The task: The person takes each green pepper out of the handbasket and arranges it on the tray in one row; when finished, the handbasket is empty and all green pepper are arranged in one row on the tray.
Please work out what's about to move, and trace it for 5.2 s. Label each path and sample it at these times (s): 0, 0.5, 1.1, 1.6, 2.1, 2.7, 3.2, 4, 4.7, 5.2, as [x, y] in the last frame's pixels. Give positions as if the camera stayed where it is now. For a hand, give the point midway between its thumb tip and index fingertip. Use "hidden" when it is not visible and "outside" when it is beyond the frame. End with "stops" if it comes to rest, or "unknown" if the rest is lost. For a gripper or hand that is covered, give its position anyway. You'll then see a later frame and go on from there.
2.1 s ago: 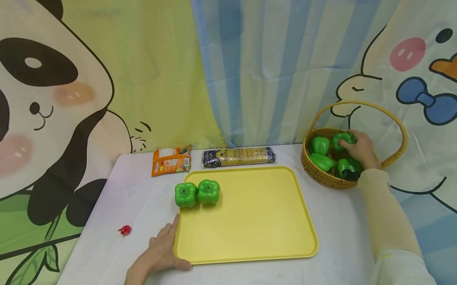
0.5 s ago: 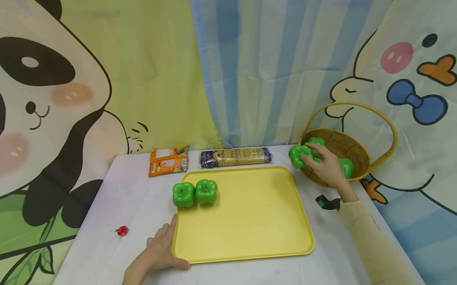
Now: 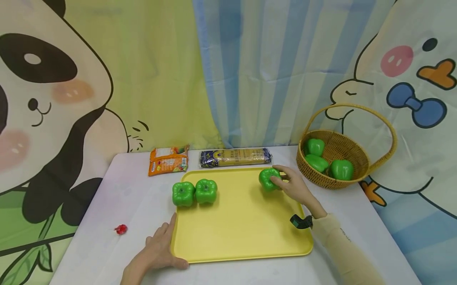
green bell pepper: [269, 180] [257, 186] [249, 188] [235, 190] [229, 190] stops
right hand: [270, 172] [257, 178] [249, 184] [232, 188] [226, 188] [225, 187] [229, 188] [271, 153] [298, 135] [309, 127]

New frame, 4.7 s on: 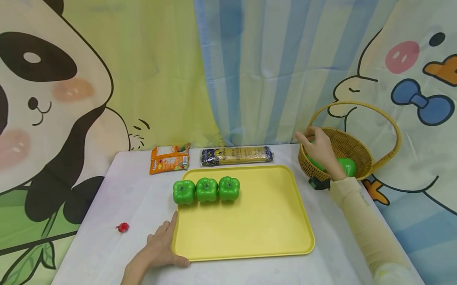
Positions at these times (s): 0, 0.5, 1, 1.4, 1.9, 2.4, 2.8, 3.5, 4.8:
right hand: [300, 133] [311, 125] [317, 124] [319, 126] [318, 128] [317, 131] [314, 138] [317, 139] [313, 149]

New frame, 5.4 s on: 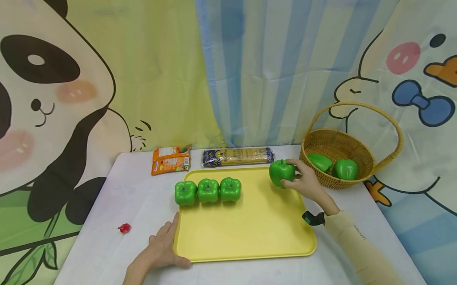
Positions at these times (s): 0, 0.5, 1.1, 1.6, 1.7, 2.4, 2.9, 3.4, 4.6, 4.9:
green bell pepper: [281, 173] [261, 187] [257, 189] [254, 189] stops
right hand: [282, 172] [261, 185] [258, 190] [256, 190] [256, 190] [256, 189] [258, 189] [284, 177] [324, 161] [322, 162]

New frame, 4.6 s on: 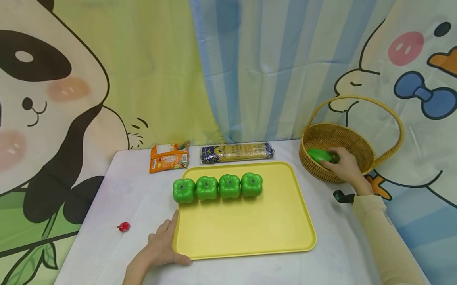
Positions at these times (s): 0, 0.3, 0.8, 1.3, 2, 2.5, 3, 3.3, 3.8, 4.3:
green bell pepper: [320, 156] [320, 155] [319, 155] [320, 154] [323, 151] [311, 158] [292, 170] [283, 179] [278, 181] [274, 183]
right hand: [324, 156] [322, 157] [322, 157] [323, 155] [325, 148] [310, 153] [287, 169] [276, 178] [272, 178] [270, 182]

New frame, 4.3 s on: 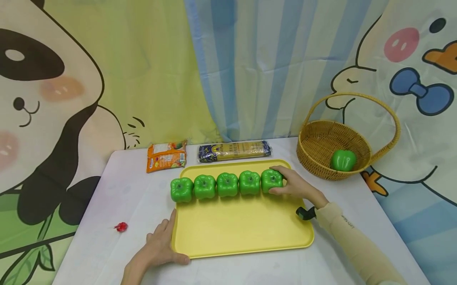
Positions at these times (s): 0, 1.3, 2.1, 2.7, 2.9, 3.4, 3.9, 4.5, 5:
right hand: [267, 180] [266, 180] [276, 176] [292, 167] [303, 158] [330, 139] [337, 141] [342, 141] [341, 142]

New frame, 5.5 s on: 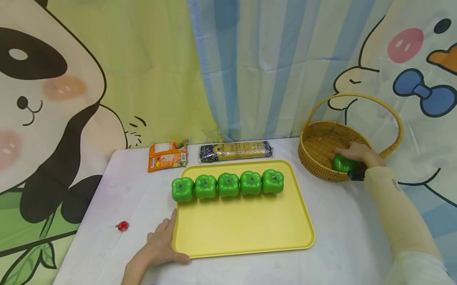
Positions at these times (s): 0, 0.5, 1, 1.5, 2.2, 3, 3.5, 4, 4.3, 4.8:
green bell pepper: [344, 162] [344, 163] [344, 162] [344, 160] [342, 151] [319, 158] [306, 173] [298, 178] [297, 179] [295, 180]
right hand: [343, 146] [342, 151] [343, 155] [342, 150] [338, 143] [316, 153] [302, 170] [295, 178] stops

